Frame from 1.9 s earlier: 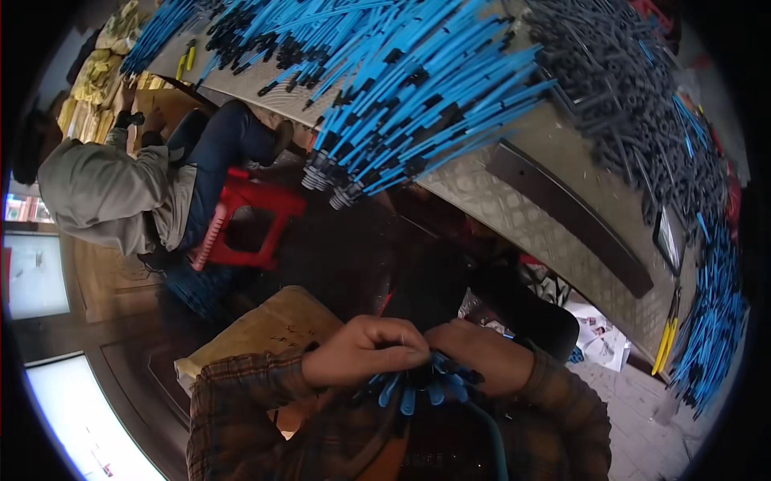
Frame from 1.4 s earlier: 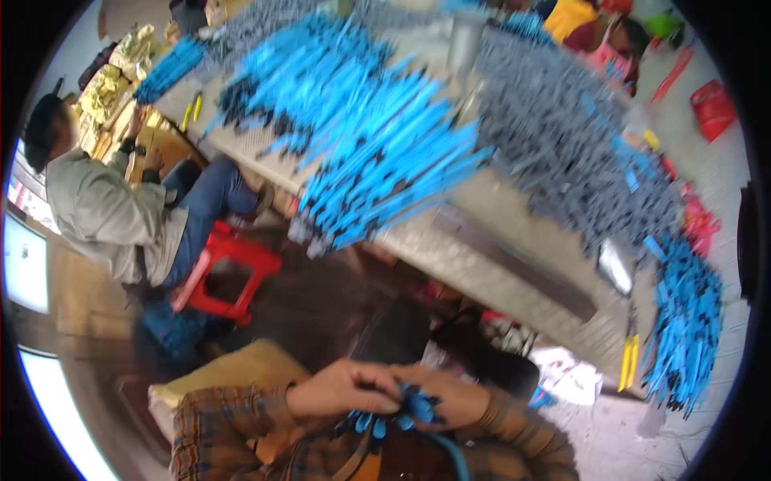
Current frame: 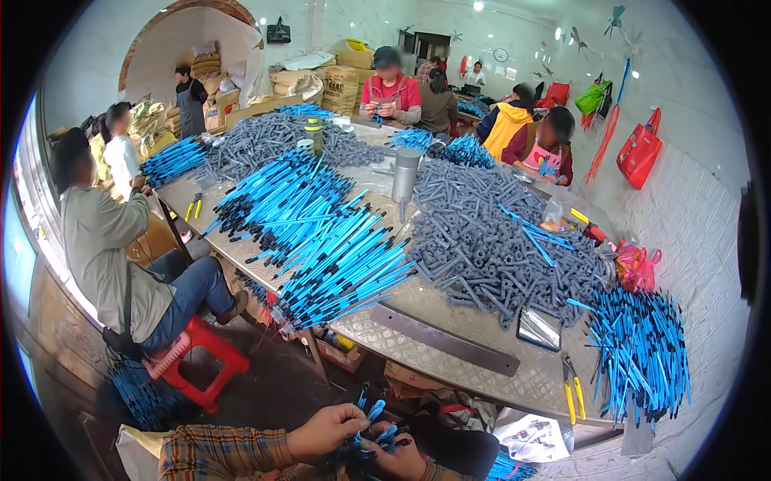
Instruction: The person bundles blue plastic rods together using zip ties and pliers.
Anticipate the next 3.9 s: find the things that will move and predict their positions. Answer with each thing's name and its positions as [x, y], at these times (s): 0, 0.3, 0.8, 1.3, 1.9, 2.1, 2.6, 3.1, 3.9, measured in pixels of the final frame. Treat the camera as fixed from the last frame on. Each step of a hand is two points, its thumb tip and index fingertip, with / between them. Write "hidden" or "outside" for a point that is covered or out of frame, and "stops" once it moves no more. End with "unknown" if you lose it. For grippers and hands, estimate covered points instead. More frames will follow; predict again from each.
left hand: [364, 424]/[366, 425] [367, 421]/[369, 423] [365, 417]/[367, 421] [366, 415]/[364, 418] [364, 439]/[365, 436] [364, 442]/[366, 440] [367, 446]/[366, 449] [369, 433]/[368, 436] [352, 424]/[353, 419]
right hand: [365, 441]/[367, 437] [368, 435]/[369, 426] [373, 431]/[371, 424] [372, 427]/[367, 424] [377, 434]/[371, 431] [379, 436]/[375, 435] [376, 444]/[373, 442] [380, 444]/[376, 438] [385, 442]/[382, 443]

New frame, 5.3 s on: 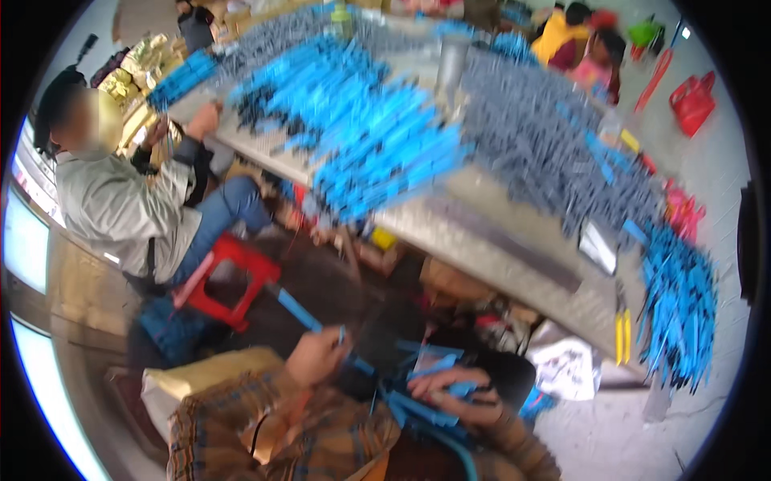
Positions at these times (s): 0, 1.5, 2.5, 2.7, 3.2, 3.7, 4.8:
bundle of blue plastic rods with black tips: [424, 387] [410, 389] [411, 388] [414, 386] [414, 378] [420, 372] [397, 382]
left hand: [346, 346]/[348, 343] [405, 381]/[408, 377] [401, 391]/[403, 386] [401, 394]/[404, 388] [402, 378]/[404, 368] [401, 384]/[409, 381] [396, 361]/[395, 371]
right hand: [436, 398]/[429, 391] [415, 402]/[417, 392] [421, 401]/[422, 390] [420, 406]/[419, 394] [416, 394]/[417, 385] [419, 384]/[420, 379] [482, 374]/[475, 352]

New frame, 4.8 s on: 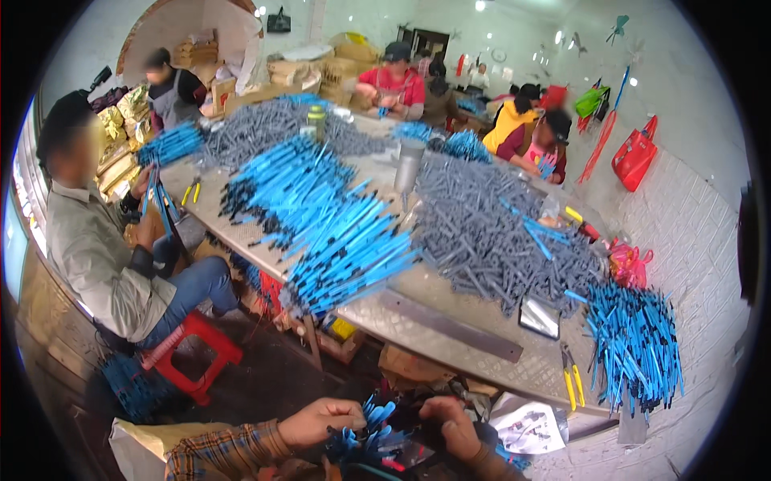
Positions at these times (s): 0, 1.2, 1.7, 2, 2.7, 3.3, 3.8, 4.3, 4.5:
bundle of blue plastic rods with black tips: [364, 435] [384, 437] [373, 424] [374, 422] [376, 430] [382, 432] [385, 432] stops
left hand: [361, 418]/[361, 427] [375, 432]/[375, 439] [362, 414]/[363, 423] [364, 414]/[365, 422] [369, 424]/[372, 432] [375, 425]/[374, 433] [377, 428]/[374, 436] stops
right hand: [439, 424]/[430, 409] [408, 401]/[388, 379] [387, 437]/[371, 412] [371, 433]/[368, 423] [371, 439]/[363, 407] [369, 444]/[361, 420] [368, 444]/[363, 431] [369, 449]/[362, 434] [369, 450]/[361, 434]

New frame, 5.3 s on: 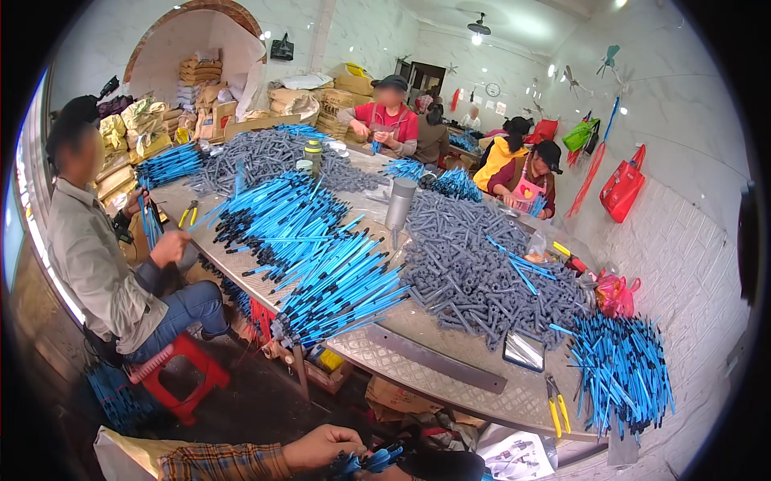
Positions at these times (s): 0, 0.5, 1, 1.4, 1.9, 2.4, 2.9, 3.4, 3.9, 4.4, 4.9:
bundle of blue plastic rods with black tips: [369, 462] [368, 459] [370, 461] [373, 463] [369, 468] outside [368, 480] [373, 471] [379, 458] [377, 460] [369, 458]
left hand: [363, 449]/[366, 456] [362, 447]/[365, 455] [363, 452]/[364, 459] [365, 455]/[364, 463] [364, 461]/[363, 468] [348, 478]/[358, 479] [352, 473]/[353, 475] [355, 467]/[365, 471] [356, 457]/[363, 462] [358, 456]/[363, 463] [368, 447]/[378, 451]
right hand: [354, 469]/[353, 454] [355, 470]/[351, 449] [355, 474]/[350, 453] [357, 477]/[348, 456] [356, 479]/[351, 466] outside/[348, 480] outside outside/[344, 469] [356, 479]/[349, 464] [351, 472]/[344, 455] [359, 466]/[354, 452]

